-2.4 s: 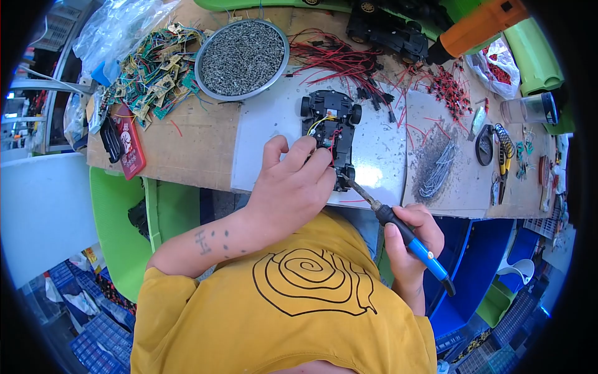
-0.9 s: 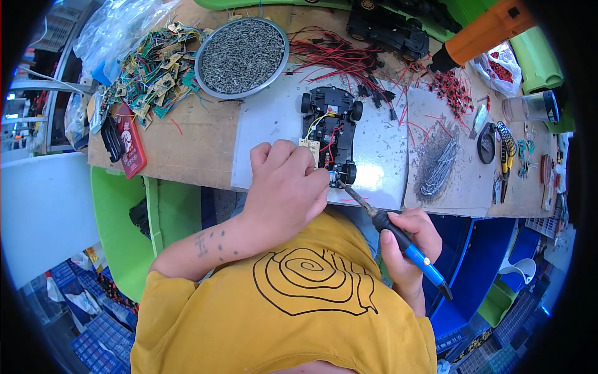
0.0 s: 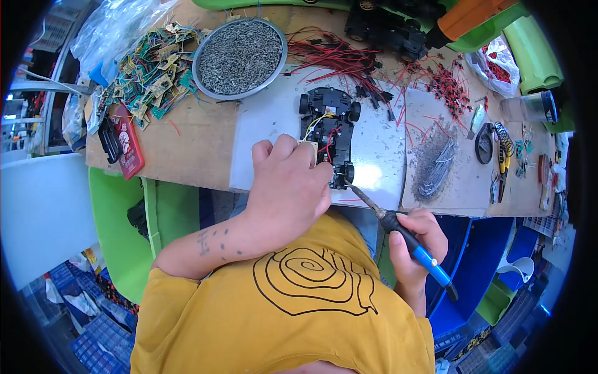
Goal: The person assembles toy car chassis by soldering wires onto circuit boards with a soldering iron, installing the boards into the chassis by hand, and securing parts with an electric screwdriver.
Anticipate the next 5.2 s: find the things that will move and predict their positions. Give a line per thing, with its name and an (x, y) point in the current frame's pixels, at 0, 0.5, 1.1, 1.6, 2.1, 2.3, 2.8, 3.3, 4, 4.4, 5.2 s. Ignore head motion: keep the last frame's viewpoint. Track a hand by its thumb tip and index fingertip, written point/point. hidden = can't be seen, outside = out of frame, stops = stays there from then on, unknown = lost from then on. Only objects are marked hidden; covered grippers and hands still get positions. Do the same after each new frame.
blue soldering iron: (402, 234) (393, 235) (520, 193) (511, 174) stops
tan circuit board with wires: (307, 152) (308, 153) (311, 152) (307, 156) (306, 156) (306, 156) (306, 156) (307, 155) (327, 149) (333, 146) (332, 145)
left hand: (318, 186)/(317, 185) (319, 186)/(318, 183) (320, 186)/(318, 181) (291, 176)/(299, 153) unknown
right hand: (386, 233)/(398, 220) (379, 234)/(390, 220) (523, 184)/(524, 183) (379, 150)/(375, 132) (340, 144)/(327, 127) (341, 146)/(329, 128) (338, 147)/(327, 130) (344, 152)/(331, 135) (352, 165)/(349, 155) (355, 165)/(349, 155) (352, 162)/(350, 147)

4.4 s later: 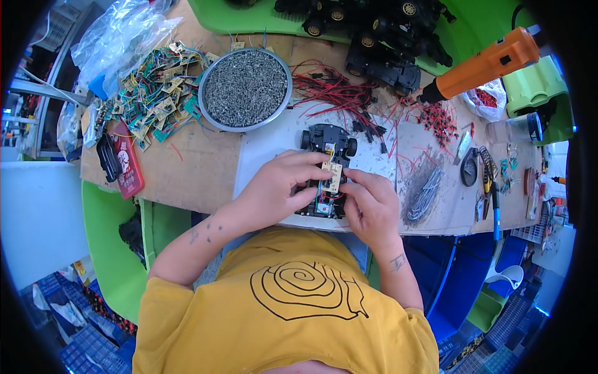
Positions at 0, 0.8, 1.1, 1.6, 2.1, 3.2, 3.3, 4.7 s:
orange electric screwdriver: (482, 65) (482, 65) (482, 65) (482, 65) (482, 65) (468, 205) (466, 207) (459, 178)
left hand: (312, 193)/(327, 176) (312, 194)/(328, 175) (313, 195)/(329, 177) (240, 95)/(241, 93) (313, 161)/(311, 156) (336, 189)/(333, 183) (335, 190)/(333, 183) (326, 186)/(318, 177)
right hand: (351, 196)/(347, 187) (348, 193)/(347, 181) (337, 193)/(344, 173) (334, 192)/(337, 166) (330, 192)/(340, 166) (490, 229)/(449, 165) (487, 231)/(447, 165) (483, 186)/(428, 132)

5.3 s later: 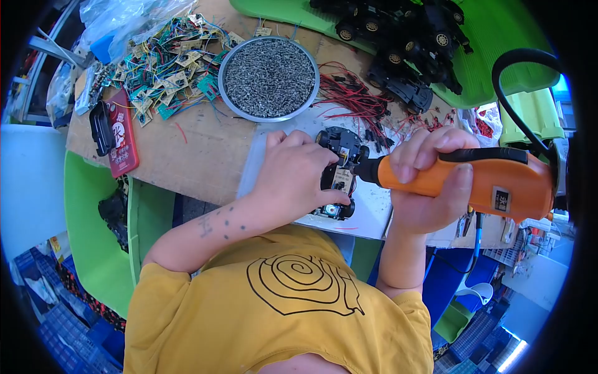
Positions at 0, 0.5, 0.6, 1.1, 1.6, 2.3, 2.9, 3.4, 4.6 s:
black toy car chassis: (338, 173) (334, 175) (291, 181) hidden hidden hidden hidden hidden hidden
tan circuit board with wires: (342, 180) (336, 184) (292, 191) hidden hidden hidden hidden hidden hidden
orange electric screwdriver: (464, 179) (466, 174) (489, 187) (490, 157) (497, 92) stops
black toy car chassis: hidden hidden hidden hidden hidden (313, 145) (322, 162) (324, 161) (338, 167)
red and black connector wire: hidden hidden hidden hidden hidden (385, 146) (340, 185) (341, 179) hidden
left hand: (341, 200)/(329, 163) (333, 198)/(328, 166) (291, 208)/(280, 178) (314, 105)/(331, 71) (404, 75)/(440, 62) (313, 159)/(303, 113) (311, 178)/(311, 148) (317, 177)/(315, 145) (333, 189)/(333, 158)
right hand: (469, 174)/(441, 140) (486, 169)/(459, 136) (516, 192)/(501, 156) (492, 147)/(496, 132) (391, 135)/(393, 132) (389, 164)/(384, 158) (338, 200)/(346, 198) (336, 195)/(343, 195) (336, 185)/(345, 174)

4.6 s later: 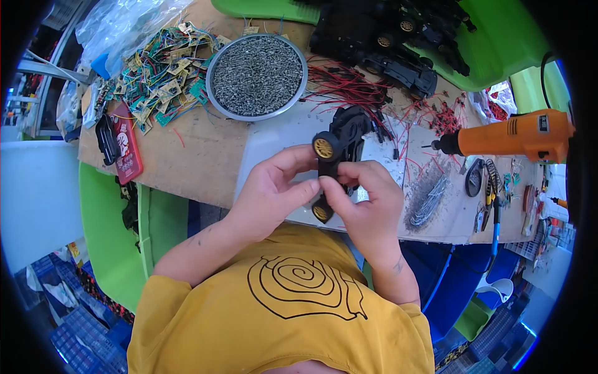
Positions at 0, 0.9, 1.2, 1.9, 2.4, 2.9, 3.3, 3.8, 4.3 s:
black toy car chassis: (338, 162) (321, 176) (321, 176) (321, 176) (321, 176) (321, 176) (328, 171) stops
red and black connector wire: hidden (346, 159) (358, 163) (339, 161) (333, 163) (348, 148) (355, 165) stops
small red and black switch: hidden hidden hidden hidden hidden hidden hidden (365, 191) (331, 204)
left hand: (322, 186)/(323, 152) (340, 154)/(335, 142) (314, 139)/(317, 145) (329, 167)/(327, 157) (327, 163)/(331, 142) (337, 155)/(330, 154) (332, 167)/(334, 141) (326, 191)/(329, 175) (317, 215)/(321, 199)
right hand: (327, 181)/(337, 168) (332, 173)/(340, 155) (349, 169)/(353, 154) (344, 172)/(344, 162) (334, 176)/(339, 169) (440, 129)/(441, 126) (449, 120)/(450, 117) (370, 198)/(370, 189) (341, 208)/(341, 202)

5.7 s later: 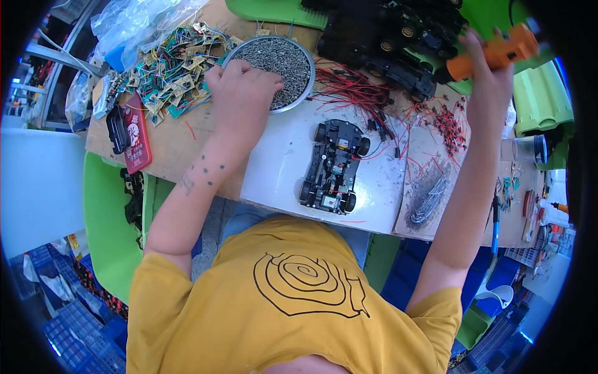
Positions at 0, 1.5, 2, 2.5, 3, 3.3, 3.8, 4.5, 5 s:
blue soldering iron: (496, 208) (496, 208) (496, 208) (496, 208) (496, 208) (496, 208) (496, 208) (496, 208) (484, 250)
orange electric screwdriver: (490, 53) (441, 181) (428, 188) (440, 222) (441, 221) (430, 218) (429, 197) (501, 143) (501, 143)
red and black connector wire: (362, 158) (362, 158) (362, 158) (362, 158) (362, 158) (362, 158) (362, 158) (362, 144) (378, 150)
left hand: (277, 87)/(276, 82) (320, 201)/(327, 192) (319, 205)/(330, 193) (329, 206)/(322, 197) (326, 215)/(324, 198) (327, 212)/(331, 185) (329, 213)/(332, 186) (356, 160)/(342, 151) (372, 153)/(372, 149)
right hand: (468, 36)/(478, 34) (425, 187)/(411, 144) (391, 193)/(389, 154) (440, 265)/(421, 183) (438, 237)/(423, 185) (416, 231)/(408, 178) (413, 202)/(403, 158) (484, 228)/(489, 219) (481, 246)/(489, 243)

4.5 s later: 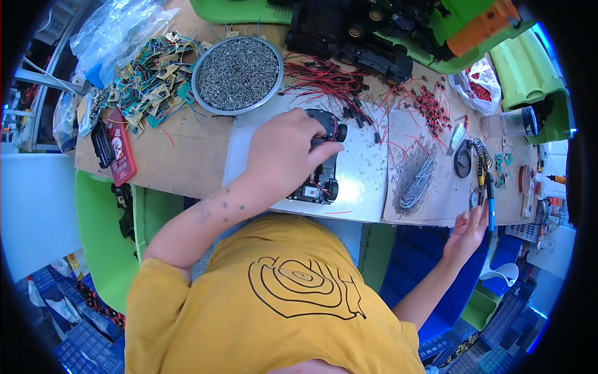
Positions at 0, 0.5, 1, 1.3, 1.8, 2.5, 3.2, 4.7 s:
blue soldering iron: (490, 185) (480, 230) (435, 228) (435, 225) (399, 227) (367, 220) (359, 192) (350, 189)
red and black connector wire: (335, 131) (359, 134) (346, 158) (342, 163) (314, 174) (312, 176) (312, 180) (298, 163)
left hand: (332, 149)/(316, 141) (345, 139)/(345, 135) (318, 166)/(322, 156) (320, 171)/(318, 167) (304, 182)/(303, 177) (304, 183)/(300, 177) (302, 180)/(300, 175) (195, 115)/(180, 110)
right hand: (479, 206)/(484, 197) (477, 226)/(486, 222) (430, 222)/(438, 216) (429, 221)/(437, 216) (389, 230)/(398, 218) (356, 223)/(365, 209) (332, 205)/(345, 185) (326, 203)/(330, 188)

